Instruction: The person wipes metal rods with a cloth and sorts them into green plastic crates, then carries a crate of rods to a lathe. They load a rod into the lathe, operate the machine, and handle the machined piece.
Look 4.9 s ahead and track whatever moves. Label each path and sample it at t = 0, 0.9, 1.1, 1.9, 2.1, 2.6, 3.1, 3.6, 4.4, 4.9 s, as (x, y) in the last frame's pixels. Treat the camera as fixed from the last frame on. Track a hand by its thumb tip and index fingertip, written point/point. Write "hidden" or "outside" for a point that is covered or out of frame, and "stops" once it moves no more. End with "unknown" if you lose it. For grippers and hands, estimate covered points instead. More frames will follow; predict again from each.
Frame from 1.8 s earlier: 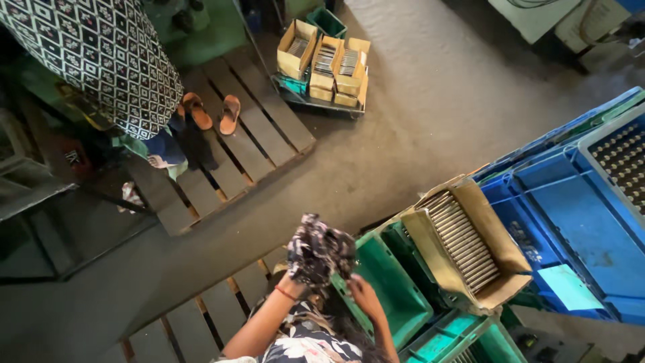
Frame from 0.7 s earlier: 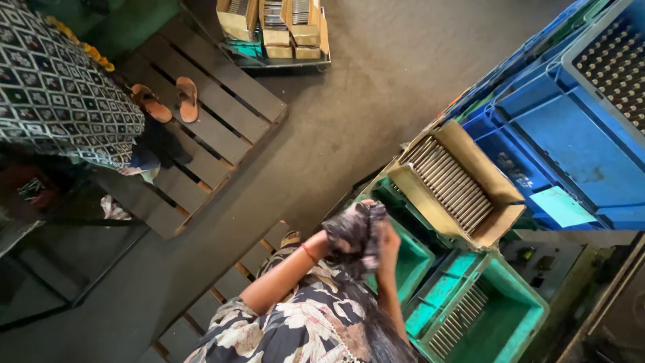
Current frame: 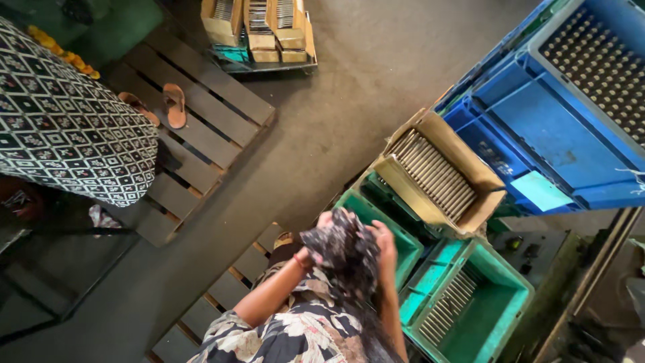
dark floral cloth: (345, 250) (388, 248) (355, 243) (342, 258) (364, 284) outside (294, 356) outside outside (332, 333)
green plastic crate: (393, 240) (393, 240) (393, 240) (393, 240) (393, 240) (393, 240) (398, 286) (382, 293) (361, 320) (357, 296)
left hand: (344, 225)/(348, 224) (315, 203)/(318, 195) (316, 196)/(326, 197) (361, 243)/(370, 242) (374, 274)/(388, 266) (333, 278)/(354, 271) (338, 269)/(349, 263) (342, 263)/(352, 254) (315, 278)/(326, 281) (316, 296)/(325, 296)
right hand: (385, 234)/(374, 227) (390, 283)/(383, 280) (376, 251)/(372, 248) (354, 258)/(381, 242) (377, 278)/(397, 271) outside outside outside outside (347, 342)/(363, 358)

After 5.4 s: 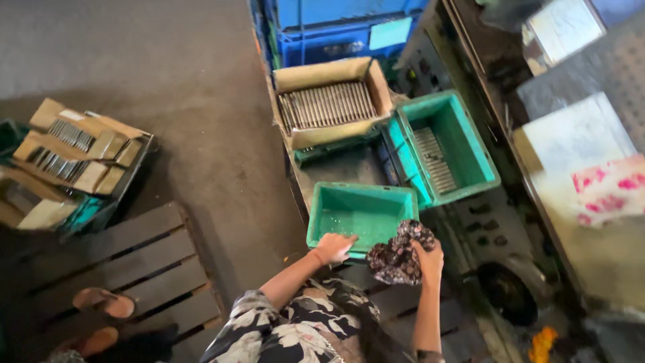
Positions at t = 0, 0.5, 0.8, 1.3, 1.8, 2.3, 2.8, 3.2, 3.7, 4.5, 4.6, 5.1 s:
dark floral cloth: (399, 254) (375, 234) (338, 236) (260, 188) (227, 126) (177, 74) (78, 4) outside outside outside outside outside
green plastic crate: (361, 220) (329, 216) (285, 208) (193, 171) (150, 109) (95, 61) (2, 1) outside outside outside outside outside
left hand: (352, 257)/(356, 239) (320, 245)/(314, 235) (276, 241)/(273, 229) (201, 206)/(197, 197) (169, 149)/(165, 142) (132, 108)/(124, 100) (59, 55)/(48, 47) (24, 2)/outside outside outside outside outside
right hand: (411, 238)/(426, 234) (385, 220)/(394, 213) (349, 220)/(353, 211) (263, 174)/(268, 161) (231, 111)/(233, 106) (176, 61)/(177, 57) (83, 1)/outside outside outside outside outside outside

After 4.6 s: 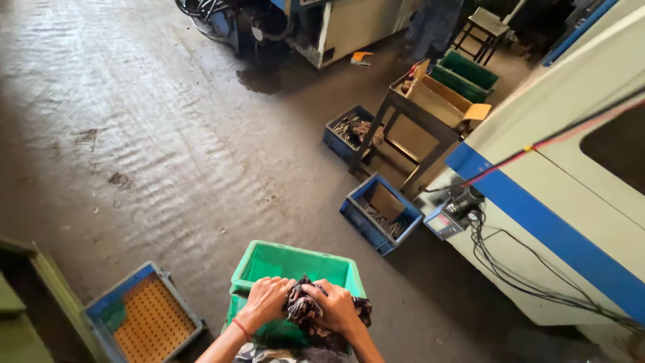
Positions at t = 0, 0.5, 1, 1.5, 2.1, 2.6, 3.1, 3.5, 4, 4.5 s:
dark floral cloth: (314, 309) (264, 204) (267, 171) (290, 162) (315, 177) (289, 142) (303, 135) (326, 104) (336, 107) (340, 62)
green plastic crate: (297, 284) (255, 192) (258, 162) (283, 153) (296, 164) (272, 132) (270, 94) (301, 83) (321, 55) (351, 22)
left hand: (288, 307)/(288, 292) (252, 212)/(250, 200) (252, 182)/(252, 172) (274, 175)/(276, 168) (298, 185)/(292, 172) (268, 154)/(264, 142) (264, 107)/(260, 94) (293, 93)/(294, 80) (311, 61)/(309, 52) (337, 23)/(339, 17)
right hand: (310, 313)/(305, 287) (264, 208)/(259, 181) (267, 177)/(268, 151) (290, 171)/(301, 147) (315, 176)/(332, 162) (290, 146)/(297, 126) (308, 127)/(320, 128) (340, 106)/(336, 110) (349, 103)/(346, 106) (353, 59)/(355, 70)

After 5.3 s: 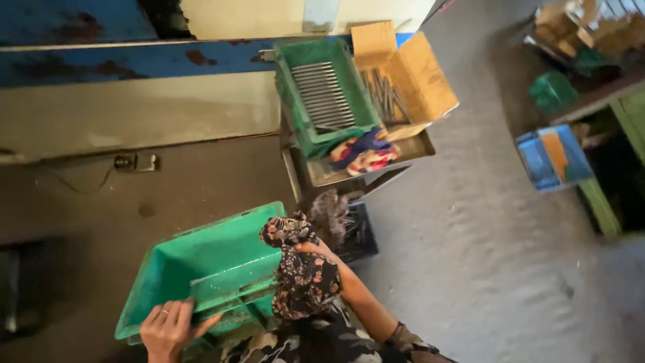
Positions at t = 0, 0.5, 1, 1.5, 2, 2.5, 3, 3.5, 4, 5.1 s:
dark floral cloth: (300, 268) (80, 232) outside outside outside outside outside outside stops
green plastic crate: (210, 277) outside outside outside outside outside outside stops
left hand: (218, 305)/(189, 303) (10, 285)/outside outside outside outside outside outside outside outside outside
right hand: (318, 259)/(302, 246) (108, 206)/(109, 197) outside outside outside outside outside outside outside outside

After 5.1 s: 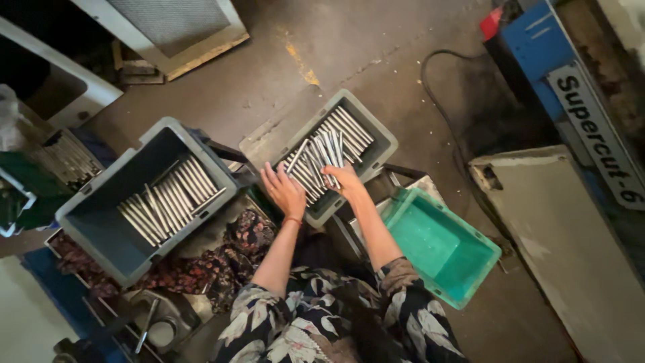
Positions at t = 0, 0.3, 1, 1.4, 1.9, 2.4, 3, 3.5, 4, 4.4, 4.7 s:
bunch of steel rods: (329, 154) (352, 181) (396, 230) (404, 224) (404, 224) (404, 224) (404, 224) (404, 224) (404, 224) hidden hidden
bunch of steel rods: hidden hidden hidden hidden (314, 167) (307, 162) (308, 158) (311, 164) (388, 211) (411, 226) (402, 223)
right hand: (323, 169)/(324, 167) (352, 200)/(345, 204) (391, 245)/(400, 226) (349, 192)/(346, 183) (311, 167)/(335, 166) (298, 175)/(325, 158) (307, 174)/(313, 161) (311, 183)/(311, 184) (381, 242)/(380, 233) (402, 243)/(404, 238) (401, 218)/(407, 207)

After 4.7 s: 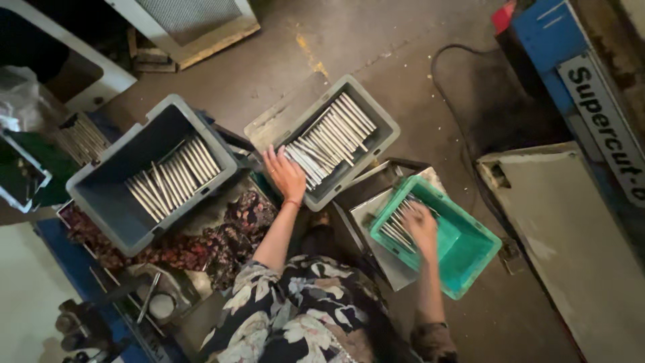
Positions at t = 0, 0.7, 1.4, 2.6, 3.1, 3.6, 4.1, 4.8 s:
bunch of steel rods: (304, 166) (309, 157) (306, 154) (407, 216) (423, 224) hidden hidden hidden
right hand: (407, 212)/(413, 202) (316, 154)/(327, 153) (305, 170)/(310, 159) (396, 234)/(393, 235) (413, 213)/(409, 211) (338, 122)/(375, 119) (330, 145)/(367, 128) (329, 143)/(355, 119)

